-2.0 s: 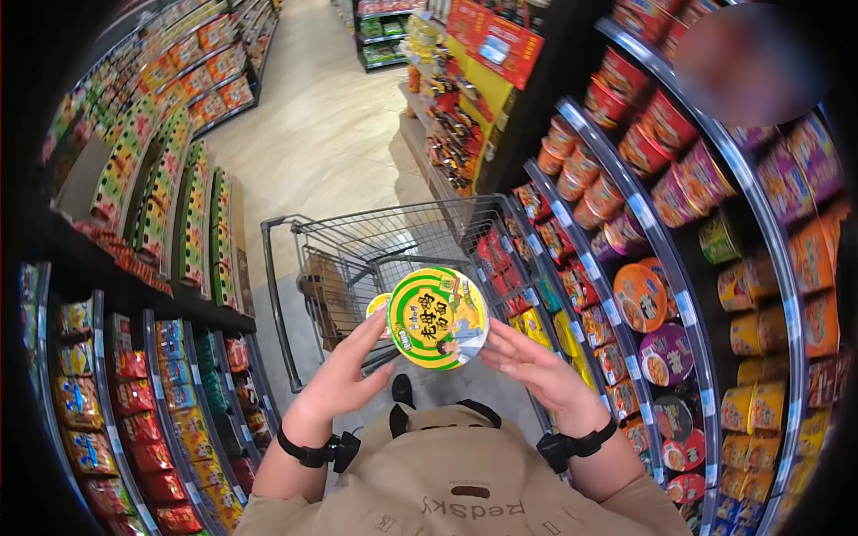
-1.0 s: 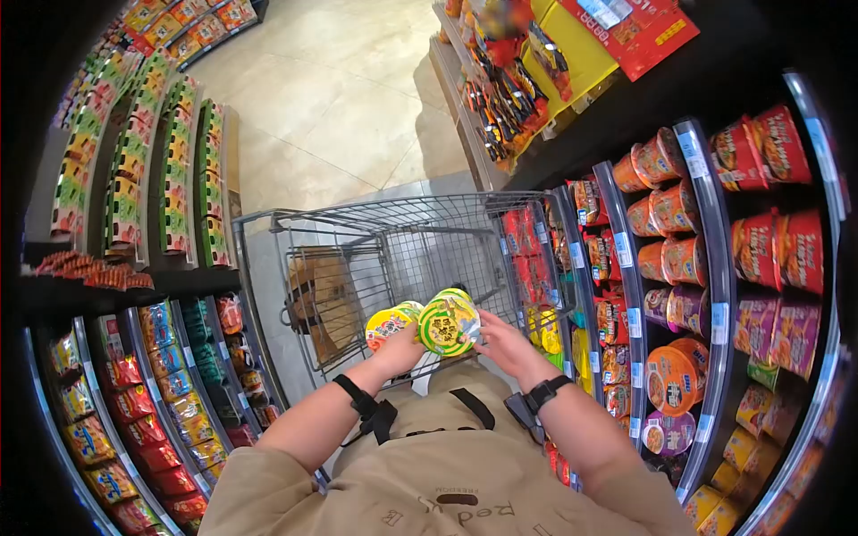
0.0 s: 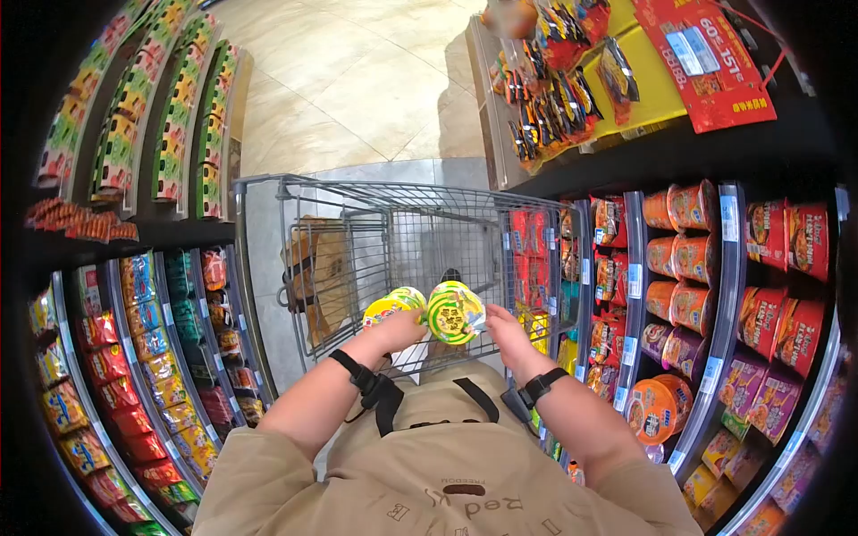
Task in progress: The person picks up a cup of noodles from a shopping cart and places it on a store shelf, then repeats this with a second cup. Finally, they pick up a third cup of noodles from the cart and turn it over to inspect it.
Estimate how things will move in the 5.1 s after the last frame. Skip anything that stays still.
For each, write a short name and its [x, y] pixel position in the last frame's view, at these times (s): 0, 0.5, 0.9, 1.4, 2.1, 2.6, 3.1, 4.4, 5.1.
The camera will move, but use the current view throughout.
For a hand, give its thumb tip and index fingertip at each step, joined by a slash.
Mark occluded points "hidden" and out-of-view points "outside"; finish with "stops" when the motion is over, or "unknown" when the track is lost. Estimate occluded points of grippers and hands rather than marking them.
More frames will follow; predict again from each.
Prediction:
yellow tomato noodle cup: [386, 315] [390, 325] [388, 336] [404, 422] [490, 488] [568, 531] outside [668, 511] [676, 509]
left hand: [425, 332]/[421, 315] [369, 329]/[365, 307] [364, 350]/[362, 314] [360, 476]/[365, 434] [496, 502]/[521, 446] outside/[588, 518] outside/[615, 533] [664, 520]/[686, 506] [662, 519]/[703, 507]
right hand: [483, 319]/[483, 304] [414, 351]/[408, 345] [409, 350]/[405, 335] [456, 420]/[442, 405] [505, 530]/[502, 502] outside outside outside/[667, 531] outside

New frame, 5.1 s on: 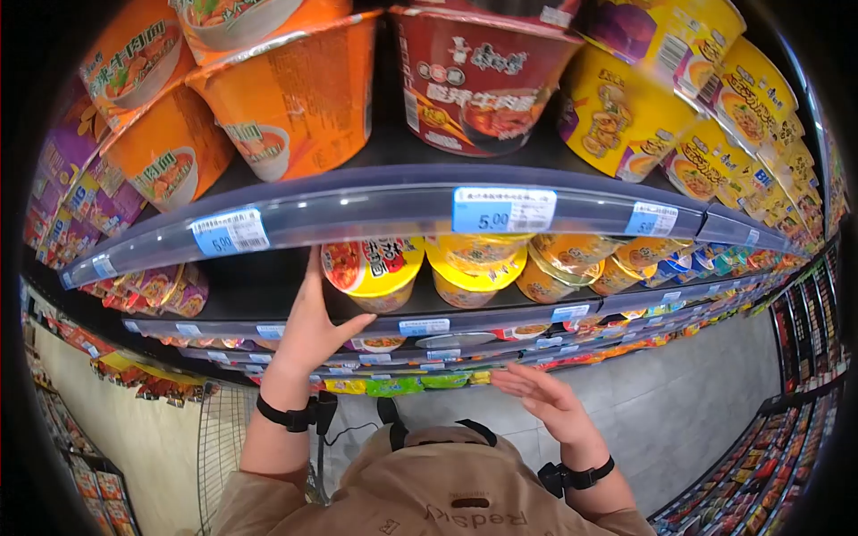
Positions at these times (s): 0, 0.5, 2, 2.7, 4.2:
green and yellow noodle cup: [260, 485] [260, 485] [260, 485] [262, 484] outside
yellow tomato noodle cup: [373, 272] [348, 277] stops
left hand: [368, 315]/[318, 238] [306, 435]/[275, 400] outside [265, 500]/[263, 496] outside/[199, 526]
right hand: [522, 408]/[508, 365] [502, 419]/[481, 402] [238, 499]/[235, 493] [256, 474]/[257, 463] outside/[225, 521]

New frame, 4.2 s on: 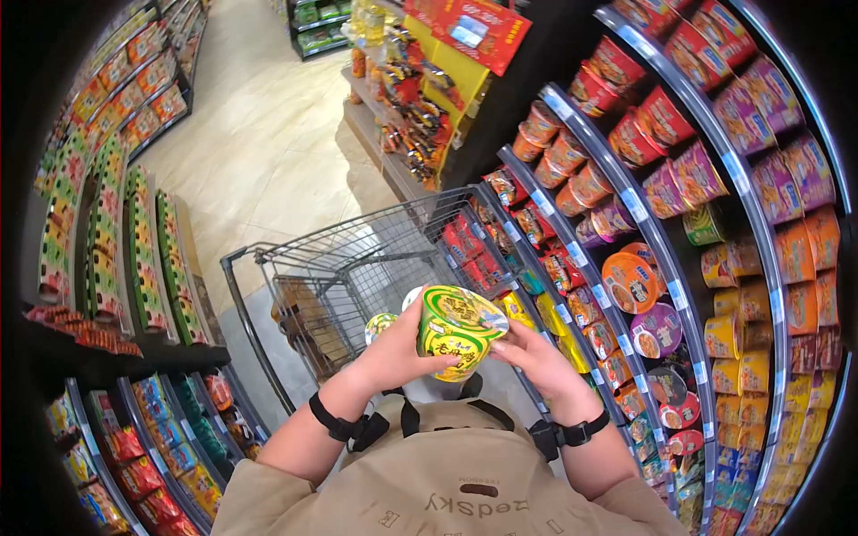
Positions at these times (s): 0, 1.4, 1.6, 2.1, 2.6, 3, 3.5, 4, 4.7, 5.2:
green and yellow noodle cup: [457, 331] [705, 347] [716, 312] [714, 295] [705, 300] [714, 292] stops
left hand: [455, 363]/[432, 287] [688, 376]/[701, 313] [702, 340]/[708, 286] [702, 301]/[714, 272] [702, 309]/[708, 283] [699, 315]/[719, 264] [634, 349]/[650, 299] [572, 351]/[587, 303] [327, 361]/[305, 326] [361, 337]/[350, 316]
right hand: [495, 343]/[485, 324] [700, 400]/[711, 363] [711, 378]/[724, 340] [717, 339]/[729, 315] [713, 352]/[726, 325] [716, 395]/[719, 366] [681, 405]/[679, 379] [654, 398]/[648, 370] [485, 363]/[473, 336] [468, 302]/[461, 293]

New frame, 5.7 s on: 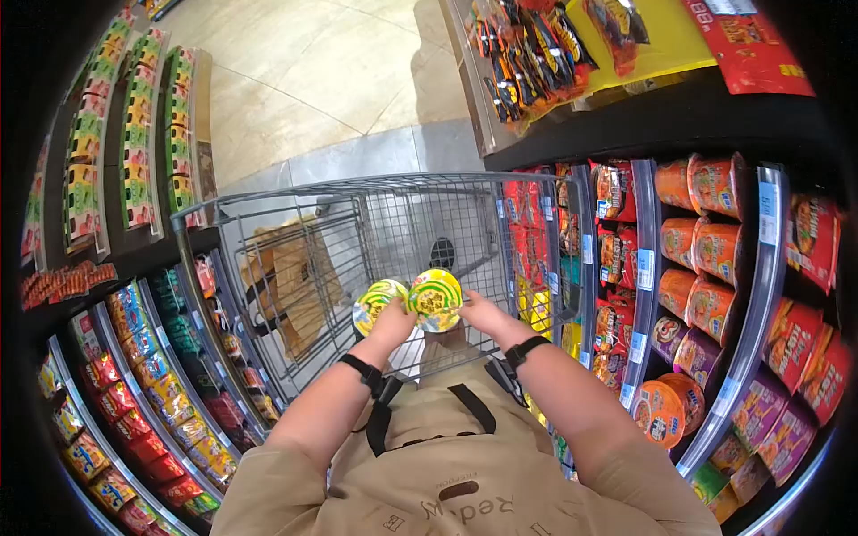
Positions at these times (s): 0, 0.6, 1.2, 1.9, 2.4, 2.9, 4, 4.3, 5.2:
green and yellow noodle cup: [436, 299] [461, 302] [357, 447] [467, 529] [605, 529] [642, 523] [720, 469] [716, 462] [730, 456]
left hand: [416, 316]/[403, 302] [427, 308]/[428, 278] [357, 481]/[282, 413] outside/[453, 514] outside/[616, 519] outside/[651, 518] [706, 478]/[743, 453] [703, 468]/[736, 446] [667, 483]/[708, 476]
right hand: [453, 308]/[460, 292] [482, 297]/[479, 302] [430, 454]/[409, 449] outside/[496, 513] outside/[610, 529] outside/[638, 528] [680, 505]/[711, 484] [679, 500]/[710, 478] outside/[642, 524]

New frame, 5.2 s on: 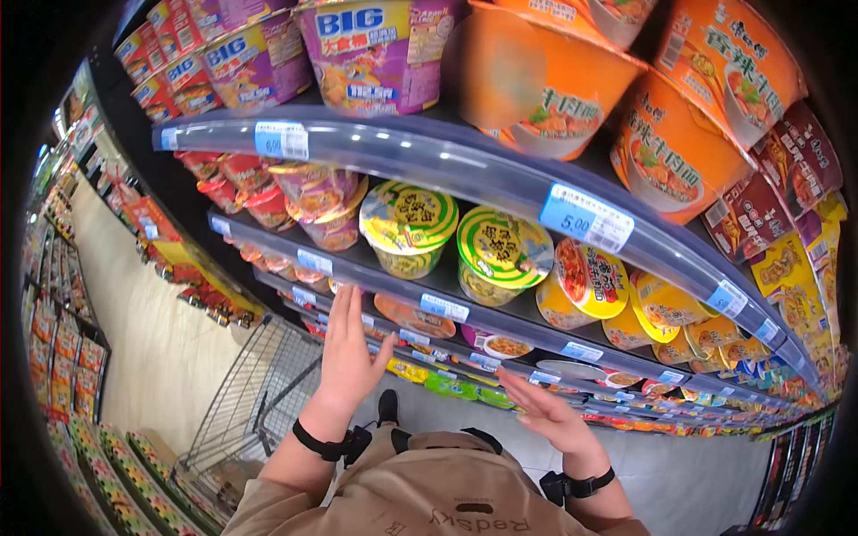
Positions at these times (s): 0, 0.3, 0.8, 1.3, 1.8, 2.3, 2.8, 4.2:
green and yellow noodle cup: [296, 466] [296, 466] [296, 466] [296, 466] [296, 466] [296, 466] [296, 463] [234, 511]
left hand: [386, 339]/[353, 288] [363, 414]/[333, 377] [304, 470]/[283, 444] [229, 524]/[201, 507] outside/[199, 528] [231, 513]/[215, 497] [283, 478]/[274, 470] [212, 522]/[201, 497]
right hand: [519, 424]/[509, 372] [506, 443]/[486, 408] [450, 466]/[426, 437] [326, 513]/[308, 488] [263, 519]/[258, 502] [260, 475]/[266, 460] [293, 458]/[302, 451] [224, 514]/[230, 506]

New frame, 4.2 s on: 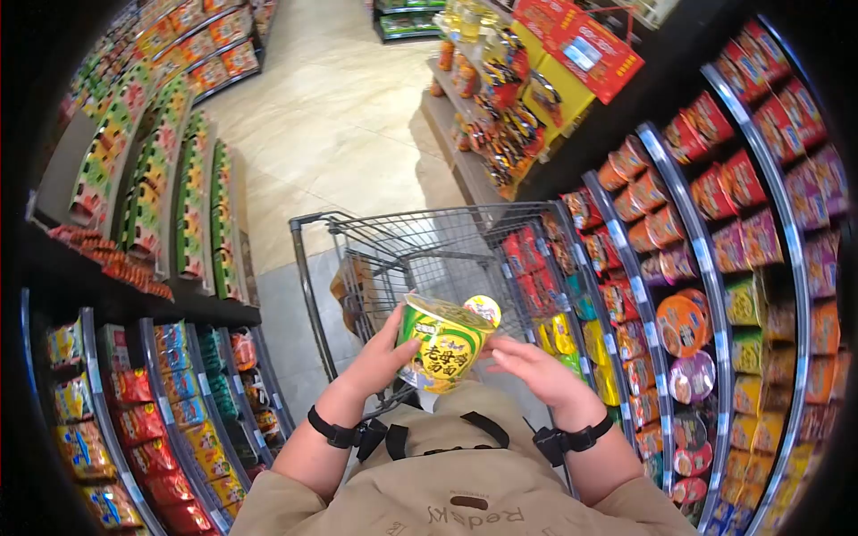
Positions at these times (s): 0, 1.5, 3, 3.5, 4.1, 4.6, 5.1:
green and yellow noodle cup: [442, 344] [721, 382] [773, 313] [766, 303] [773, 302] stops
left hand: [422, 343]/[415, 296] [709, 352]/[703, 351] [772, 306]/[769, 283] [764, 291]/[765, 279] [768, 287]/[774, 270] [722, 326]/[733, 304] [690, 363]/[708, 339]
right hand: [495, 354]/[478, 343] [725, 446]/[750, 401] [772, 356]/[780, 334] [766, 340]/[774, 320] [774, 361]/[791, 342] [726, 441]/[735, 419] [704, 445]/[706, 429]

